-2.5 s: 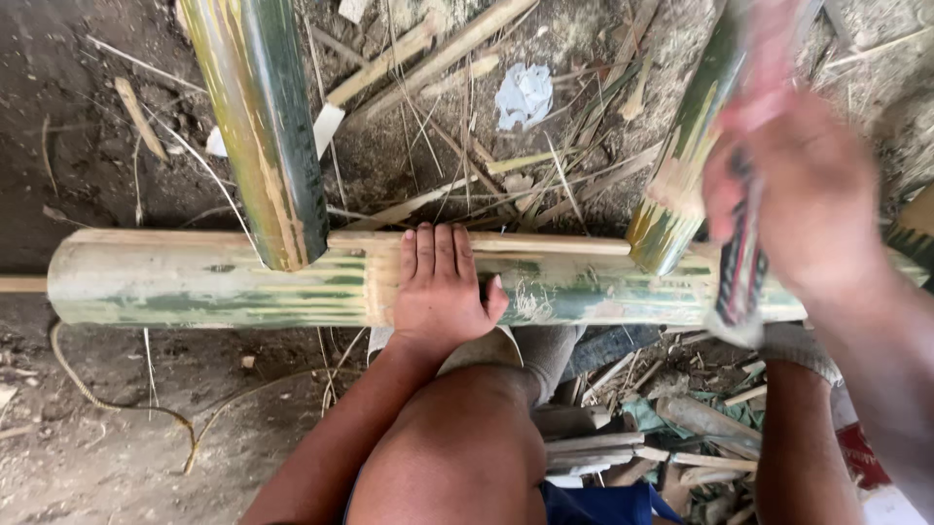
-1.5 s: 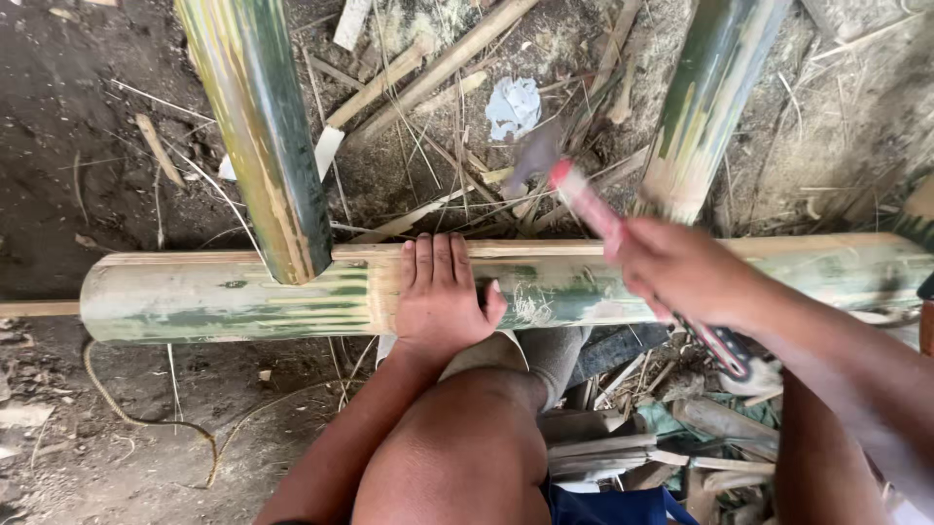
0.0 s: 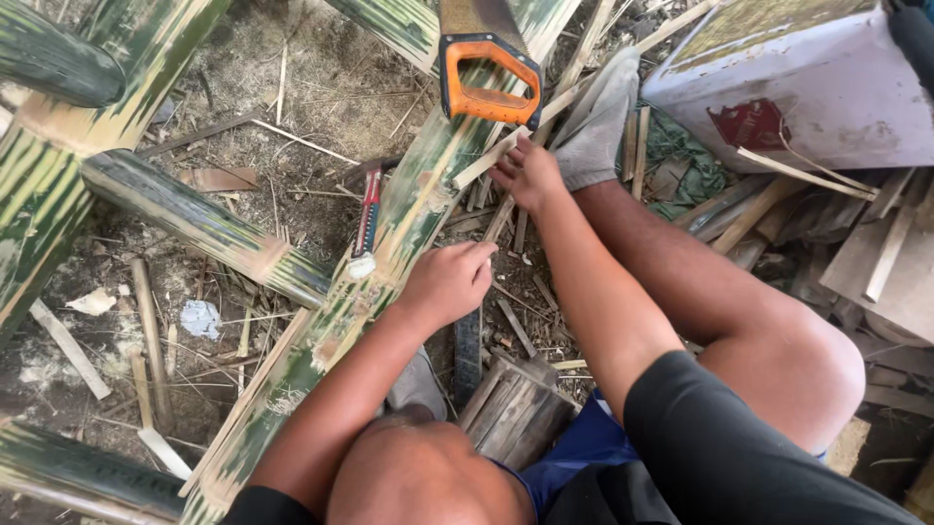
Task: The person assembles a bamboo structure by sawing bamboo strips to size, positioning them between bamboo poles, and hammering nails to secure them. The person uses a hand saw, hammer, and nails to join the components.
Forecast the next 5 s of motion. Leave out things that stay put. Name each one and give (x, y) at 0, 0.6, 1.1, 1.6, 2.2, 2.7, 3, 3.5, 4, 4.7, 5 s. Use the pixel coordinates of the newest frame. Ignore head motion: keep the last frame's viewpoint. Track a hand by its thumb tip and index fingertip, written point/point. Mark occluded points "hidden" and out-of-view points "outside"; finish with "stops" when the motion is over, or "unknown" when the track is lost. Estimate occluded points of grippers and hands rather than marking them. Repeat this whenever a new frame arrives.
claw hammer with red and black handle: (369, 211) (369, 211) (369, 211) (369, 211) (369, 211) (369, 211) (369, 211) (369, 211) (369, 211) (369, 211) (416, 103)
long pale bamboo strip: (572, 96) (507, 4) (186, 156) (172, 134) (153, 122) (160, 123) (147, 117) (135, 127) (132, 118) (262, 183) (289, 207)
left hand: (486, 265)/(492, 248) (419, 158)/(397, 149) (137, 219)/(119, 211) (109, 197)/(93, 194) (117, 195)/(102, 164) (118, 192)/(109, 163) (139, 162)/(103, 148) (136, 143)/(100, 133) unknown
right hand: (520, 143)/(514, 139) (360, 272)/(349, 240) (262, 108)/(268, 92) (243, 77)/(247, 70) (217, 62)/(215, 57) (222, 62)/(223, 58) (204, 59)/(203, 54) (205, 61)/(201, 61) (196, 66)/(167, 47) (479, 60)/(479, 12) (512, 101)/(495, 51)

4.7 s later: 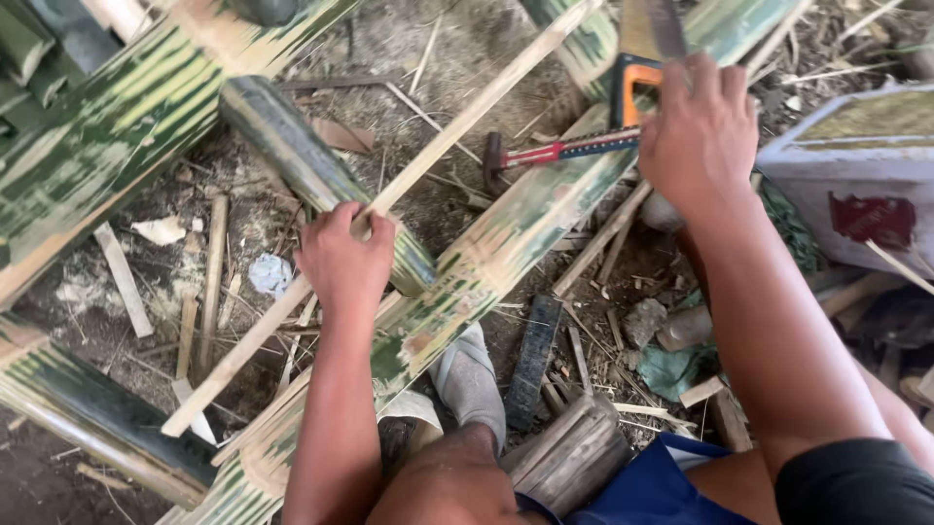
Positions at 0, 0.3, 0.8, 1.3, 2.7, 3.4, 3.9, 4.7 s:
claw hammer with red and black handle: (562, 150) (558, 157) (585, 131) stops
hand saw with orange and black handle: (648, 51) (648, 51) (855, 138) (675, 274) (619, 293) (611, 255) (627, 300) (582, 186)
long pale bamboo strip: (387, 201) (405, 231) (414, 236) (526, 203) (516, 209) (529, 211) (533, 210) (525, 220)
left hand: (376, 216)/(360, 205) (396, 247)/(384, 240) (435, 235)/(428, 236) (547, 207)/(529, 206) (553, 200)/(516, 200) (551, 202)/(524, 223) (554, 197)/(526, 227) (545, 205)/(511, 236)
right hand: (648, 135)/(668, 91) (646, 173)/(642, 121) (806, 226)/(817, 219) (686, 379)/(692, 378) (636, 380)/(637, 389) (640, 357)/(642, 363) (648, 389)/(650, 387) (605, 267)/(608, 276)

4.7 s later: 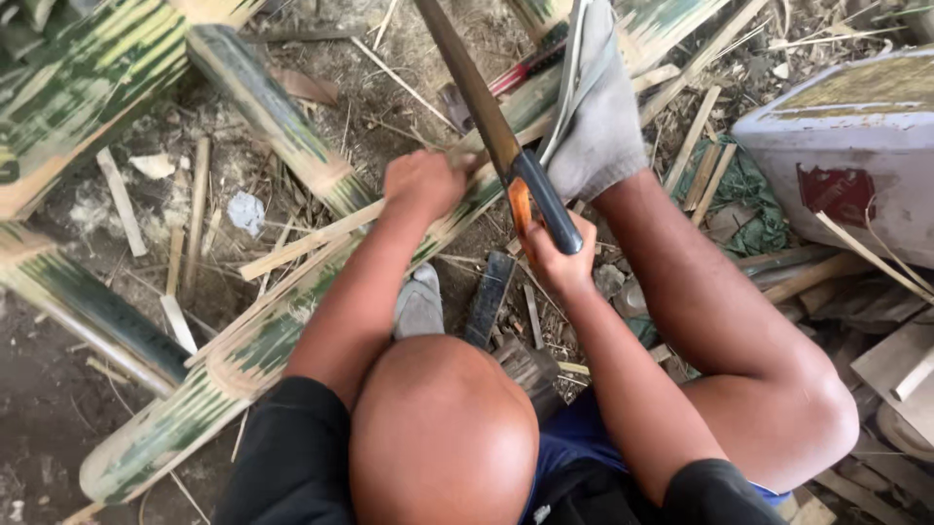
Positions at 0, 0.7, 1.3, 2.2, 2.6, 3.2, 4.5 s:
hand saw with orange and black handle: (496, 131) (551, 260) (568, 274) (492, 141) (557, 256) (525, 203) (478, 178)
long pale bamboo strip: (452, 169) (459, 163) (460, 166) (445, 169) (448, 165) (415, 188) (358, 164)
left hand: (468, 153)/(442, 186) (460, 157)/(438, 174) (461, 157)/(442, 181) (478, 161)/(469, 152) (477, 163)/(467, 150) (478, 159)/(464, 154) (424, 173)/(423, 163)
right hand: (526, 219)/(530, 228) (589, 373)/(598, 381) (605, 365)/(611, 373) (538, 244)/(542, 250) (612, 379)/(618, 384) (575, 315)/(580, 321) (553, 258)/(553, 260)

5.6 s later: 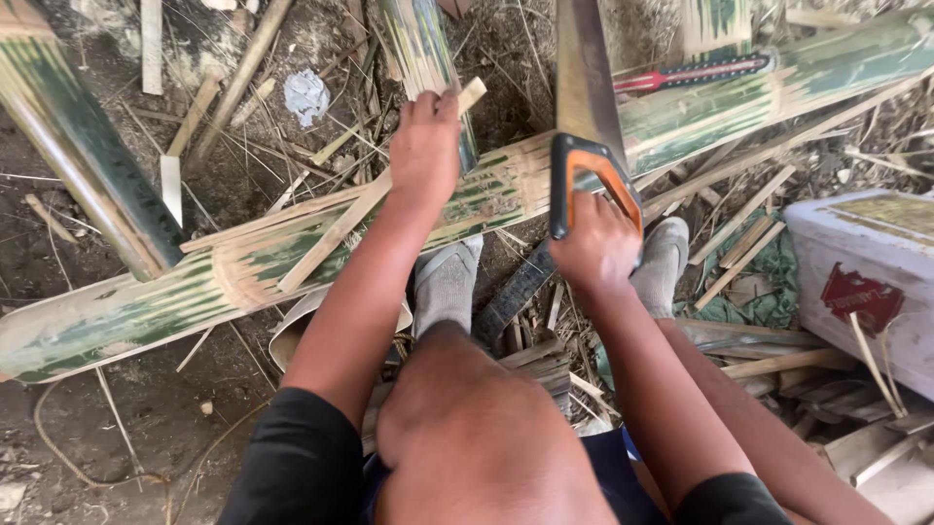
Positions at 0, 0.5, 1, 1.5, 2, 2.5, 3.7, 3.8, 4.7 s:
claw hammer with red and black handle: (674, 77) (659, 69) (599, 157) (519, 272) (517, 185) (469, 245) (462, 293) (478, 268) (504, 192)
left hand: (457, 127)/(449, 88) (388, 254)/(387, 238) (386, 313)/(389, 306) (393, 308)/(395, 297) (408, 265)/(401, 250) (390, 255)/(400, 245) (373, 319)/(375, 315) (371, 329)/(372, 319) (437, 122)/(439, 111)
right hand: (561, 215)/(576, 206) (640, 76)/(647, 57) (599, 223)/(597, 215) (541, 274)/(536, 280) (535, 204)/(535, 214) (504, 264)/(505, 258) (497, 301)/(501, 289) (510, 281)/(512, 272) (528, 228)/(522, 217)

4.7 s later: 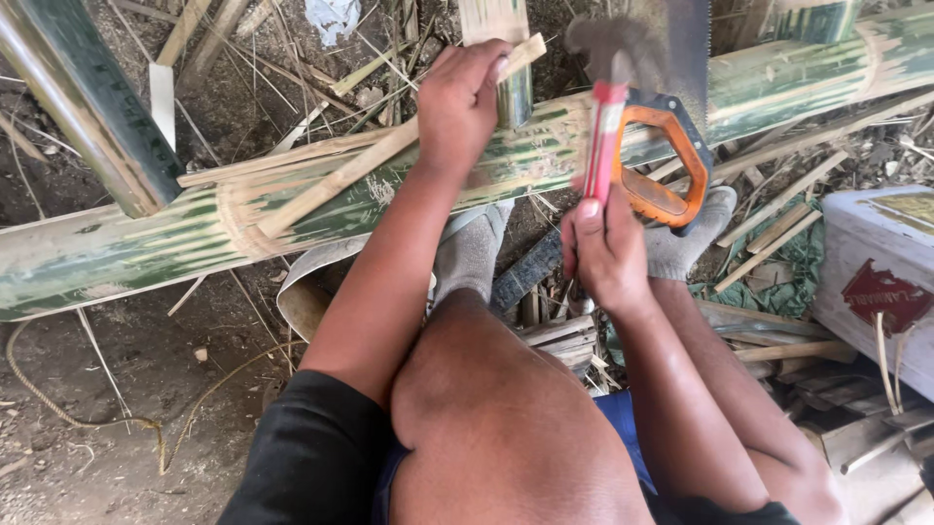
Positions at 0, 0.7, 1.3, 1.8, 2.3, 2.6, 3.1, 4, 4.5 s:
claw hammer with red and black handle: (600, 160) (587, 205) (603, 211) (629, 222) (583, 217) (538, 234) (490, 268) (507, 275) (499, 258)
long pale bamboo strip: (403, 137) (401, 139) (402, 144) (404, 137) (398, 135) (484, 88) (441, 161) stops
left hand: (501, 62)/(507, 48) (505, 74)/(512, 62) (510, 74)/(516, 63) (506, 72)/(515, 71) (388, 171)/(358, 123) (426, 176)/(418, 148) (395, 280)/(397, 268) (404, 257)/(402, 244) (381, 229)/(373, 218)
right hand: (589, 205)/(580, 190) (564, 237)/(564, 224) (573, 245)/(560, 240) (580, 248)/(572, 241) (577, 253)/(579, 262) (535, 265)/(547, 276) (500, 301)/(525, 305) (510, 308)/(529, 311) (502, 287)/(525, 293)

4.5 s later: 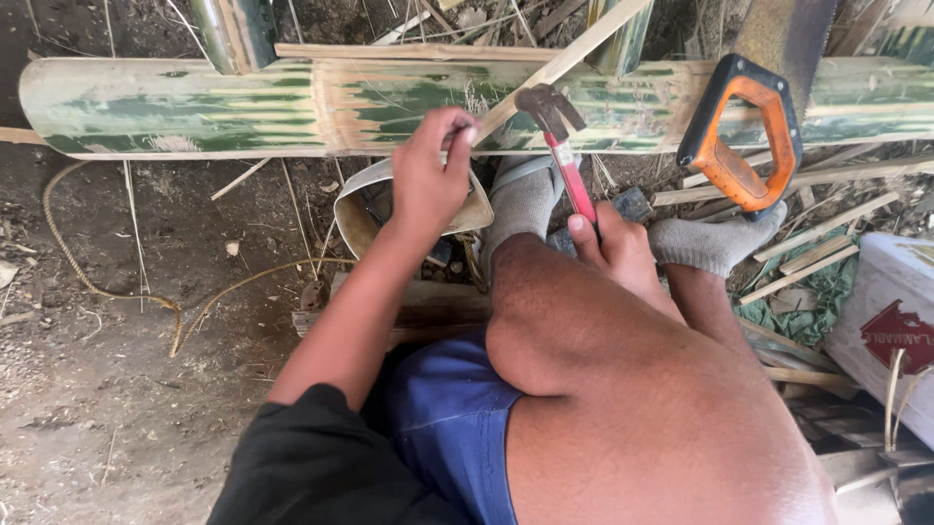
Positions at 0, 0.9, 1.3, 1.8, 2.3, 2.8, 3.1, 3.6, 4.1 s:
claw hammer with red and black handle: (576, 190) (582, 180) (583, 177) (583, 173) (597, 199) (657, 280) (669, 262) (570, 207) (589, 250)
long pale bamboo strip: (562, 66) (590, 37) (591, 36) (591, 34) (612, 27) (618, 23) (615, 14) (616, 27) (608, 72)
left hand: (469, 134)/(467, 119) (506, 92)/(507, 77) (507, 93)/(511, 78) (513, 95)/(514, 79) (517, 100)/(521, 81) (520, 100)/(524, 84) (517, 100)/(522, 83) (515, 101)/(522, 86) (459, 206)/(454, 193)
right hand: (575, 217)/(589, 232) (577, 205)/(594, 212) (577, 202)/(594, 210) (578, 201)/(593, 207) (599, 231)/(588, 235) (625, 287)/(594, 280) (626, 273)/(588, 281) (596, 242)/(584, 243) (607, 257)/(593, 266)

